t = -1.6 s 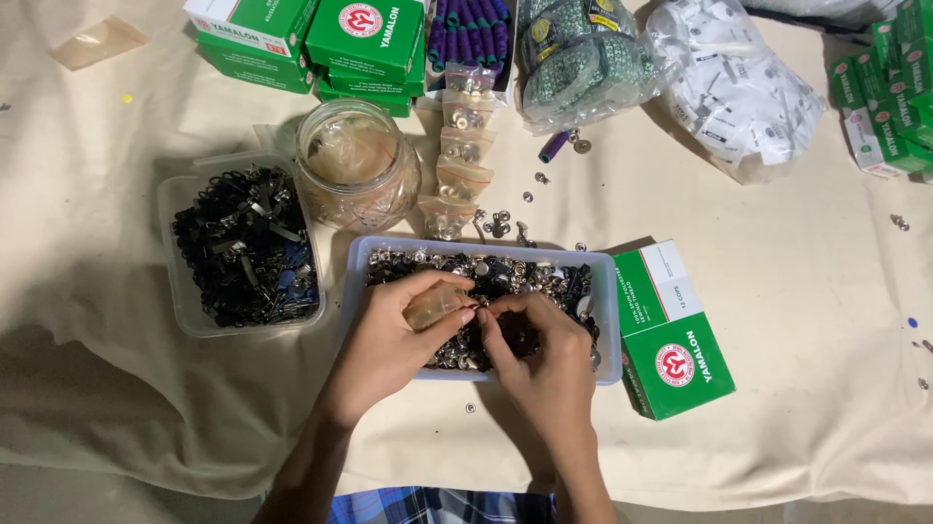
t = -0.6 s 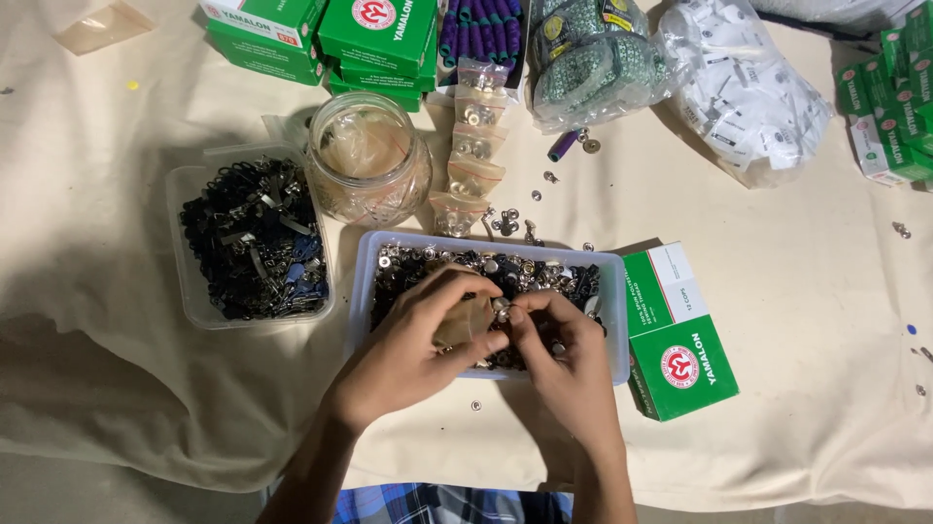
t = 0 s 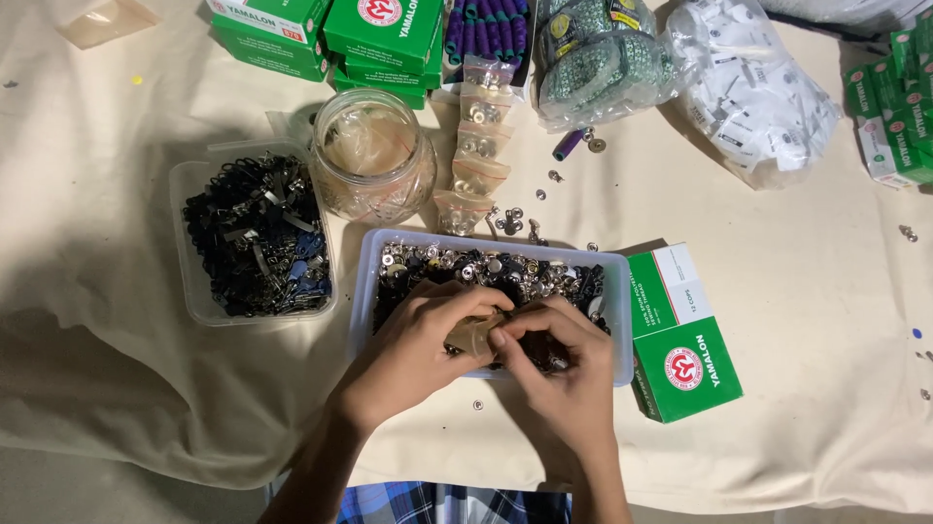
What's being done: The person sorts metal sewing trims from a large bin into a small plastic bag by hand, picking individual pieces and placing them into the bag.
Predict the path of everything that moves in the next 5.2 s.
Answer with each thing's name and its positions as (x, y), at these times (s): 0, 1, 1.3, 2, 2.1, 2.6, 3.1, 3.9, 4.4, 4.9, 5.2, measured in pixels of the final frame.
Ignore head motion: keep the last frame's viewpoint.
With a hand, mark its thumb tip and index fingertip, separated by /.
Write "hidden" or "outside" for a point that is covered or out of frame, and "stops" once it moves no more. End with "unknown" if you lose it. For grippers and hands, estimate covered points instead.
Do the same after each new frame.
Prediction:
small clear plastic bag: (472, 335) (442, 283) (452, 291) (452, 299) (453, 301) (454, 309) (452, 302) stops
left hand: (501, 350)/(508, 312) (458, 269)/(483, 285) (482, 294)/(475, 270) (473, 304)/(493, 285) (469, 304)/(489, 283) (469, 315)/(490, 269) (472, 308)/(495, 278) (465, 309)/(489, 296) (465, 311)/(468, 301) (466, 300)/(464, 294) (475, 300)/(469, 295)
right hand: (497, 332)/(502, 341) (489, 318)/(508, 288) (514, 315)/(519, 284) (511, 344)/(504, 329) (514, 336)/(504, 324) (508, 340)/(504, 325) (520, 318)/(520, 308) (528, 332)/(514, 322) (534, 324)/(532, 324) (506, 342)/(512, 325) (520, 344)/(516, 327)

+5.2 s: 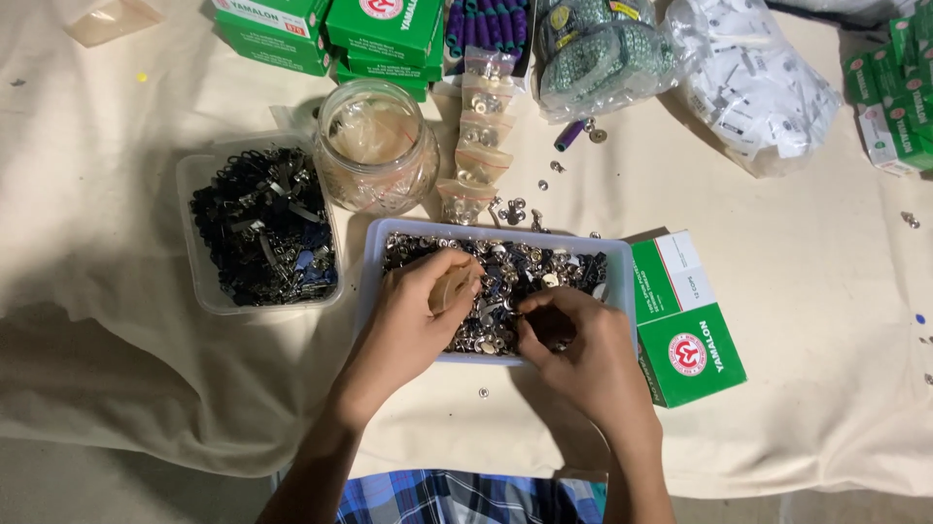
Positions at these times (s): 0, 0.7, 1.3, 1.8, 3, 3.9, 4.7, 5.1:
small clear plastic bag: (452, 288) (449, 290) (450, 290) (443, 288) (457, 301) (446, 294) (456, 306) (457, 315)
left hand: (478, 286)/(472, 281) (476, 291)/(487, 276) (476, 286)/(489, 275) (456, 293)/(463, 291) (487, 303)/(487, 304) (492, 296)/(494, 303) (485, 296)/(507, 282) (490, 306)/(516, 275)
right hand: (523, 330)/(519, 313) (568, 296)/(557, 283) (569, 283)/(567, 255) (542, 318)/(500, 328) (515, 313)/(514, 318) (502, 312)/(500, 317) (510, 315)/(507, 305) (507, 316)/(505, 308)

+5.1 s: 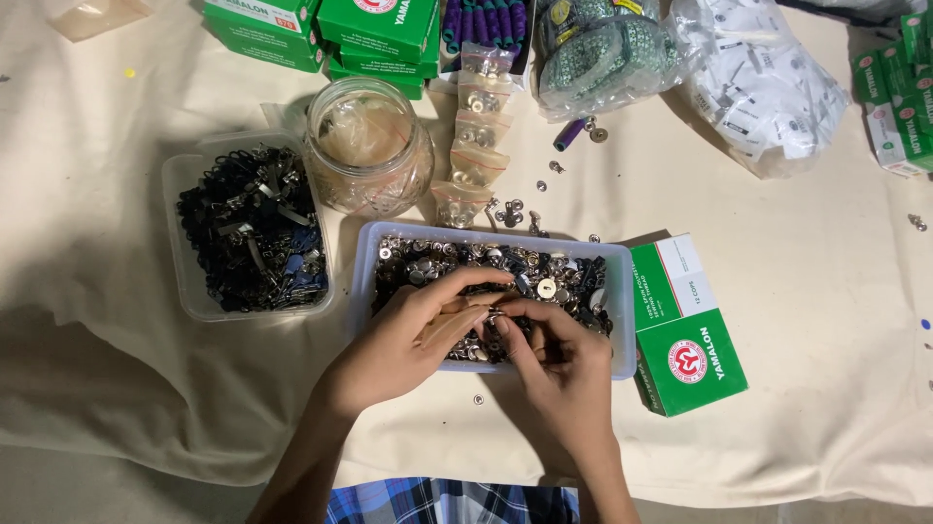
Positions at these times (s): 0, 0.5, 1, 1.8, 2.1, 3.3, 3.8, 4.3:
small clear plastic bag: (450, 323) (454, 314) (452, 322) (456, 311) (449, 310) (434, 287) (413, 269) (419, 268)
left hand: (484, 314)/(512, 282) (495, 321)/(507, 295) (470, 332)/(467, 328) (479, 338)/(485, 285) (499, 327)/(479, 310) (473, 287)/(471, 265) (440, 263)/(427, 235) (445, 267)/(436, 239)
right hand: (503, 323)/(501, 314) (515, 322)/(511, 320) (489, 341)/(489, 330) (485, 325)/(492, 323) (532, 309)/(506, 282) (529, 305)/(509, 301) (487, 411)/(494, 369) (481, 406)/(486, 400)

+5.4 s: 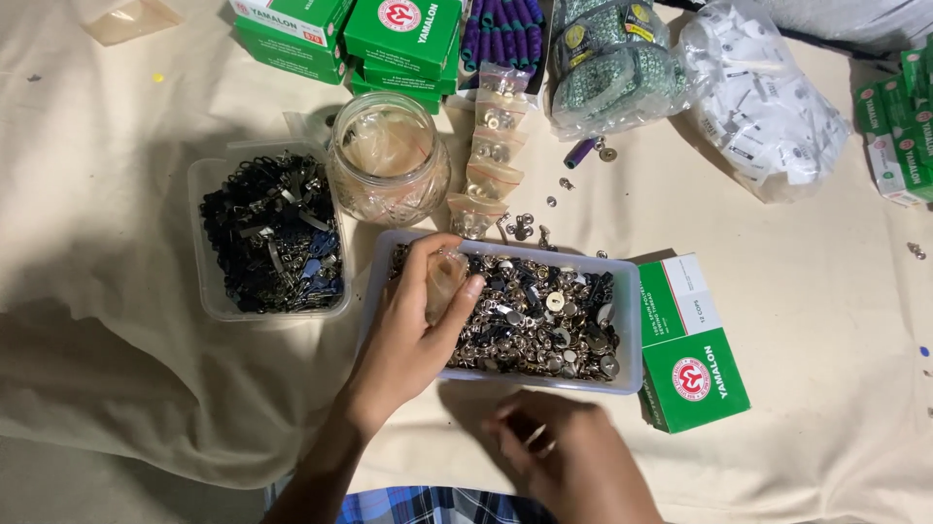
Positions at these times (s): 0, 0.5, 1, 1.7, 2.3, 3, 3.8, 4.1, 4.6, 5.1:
small clear plastic bag: (445, 284) (462, 297) (468, 300) (445, 274) (457, 293) (439, 283) (448, 287) (454, 296) (456, 298) (462, 298)
left hand: (474, 283)/(458, 248) (496, 307)/(487, 262) (506, 323)/(496, 277) (456, 269)/(464, 262) (466, 280)/(479, 271) (469, 270)/(452, 251) (473, 278)/(471, 274) (468, 295)/(471, 278) (467, 298)/(475, 284) (460, 307)/(463, 291)
right hand: (493, 430)/(491, 430) (524, 316)/(518, 315) (536, 298)/(525, 290) (547, 304)/(537, 293) (501, 343)/(532, 291) (528, 321)/(527, 299) (548, 310)/(538, 290) (541, 307)/(536, 290) (487, 308)/(482, 287) (510, 305)/(498, 293)

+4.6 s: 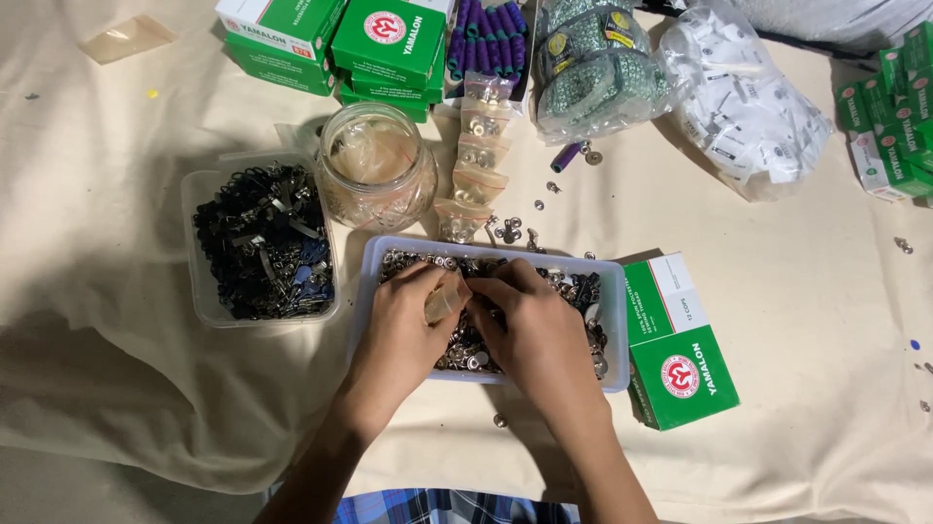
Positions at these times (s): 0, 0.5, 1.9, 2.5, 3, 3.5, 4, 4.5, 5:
small clear plastic bag: (443, 300) (450, 301) (441, 307) (445, 306) (458, 324) (456, 324) (435, 297) (449, 297) (452, 309)
left hand: (454, 300)/(462, 286) (448, 309)/(451, 293) (476, 308)/(486, 296) (484, 310)/(490, 298) (496, 336)/(492, 318) (482, 339)/(483, 327) (471, 289)/(445, 292) (473, 290)/(462, 295) (455, 299)/(466, 304)
right hand: (473, 308)/(468, 289) (496, 306)/(484, 294) (494, 310)/(494, 298) (498, 310)/(500, 296) (504, 321)/(510, 322) (500, 335)/(485, 330) (559, 316)/(550, 309) (544, 321)/(536, 306) (522, 348)/(526, 346)

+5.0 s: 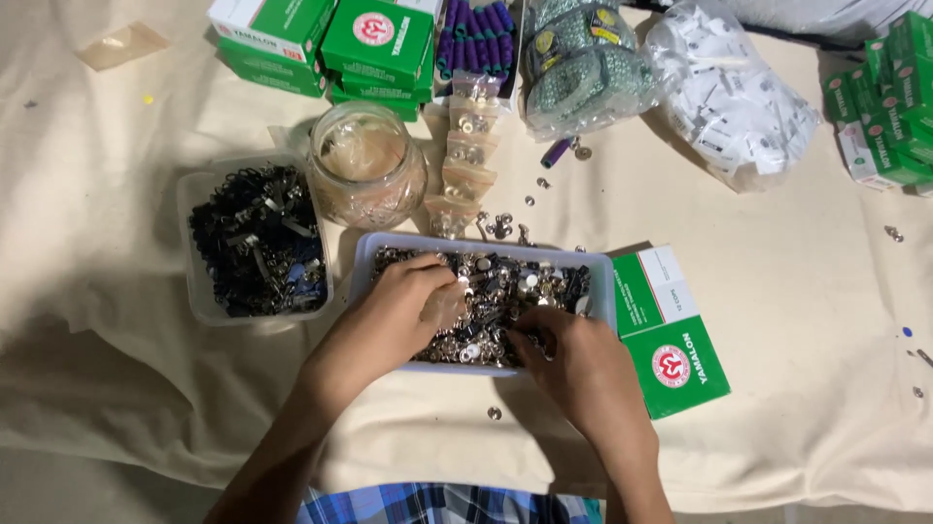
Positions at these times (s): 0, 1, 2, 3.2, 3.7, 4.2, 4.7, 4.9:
small clear plastic bag: (443, 303) (431, 298) (433, 304) (440, 315) (448, 319) (429, 286) (450, 303) (449, 303)
shiny metal snap piece: hidden (491, 296) (482, 304) (479, 314) (463, 325) hidden hidden hidden
left hand: (446, 292)/(457, 298) (459, 287)/(474, 284) (474, 306)/(487, 290) (477, 326)/(481, 266) (477, 338)/(481, 312) (465, 285)/(441, 279) (447, 305)/(475, 282) (443, 310)/(472, 286)
right hand: (512, 339)/(517, 338) (502, 302)/(491, 294) (491, 320)/(498, 315) (492, 321)/(490, 311) (488, 326)/(485, 308) (511, 311)/(513, 290) (499, 300)/(499, 296) (508, 299)/(512, 296)

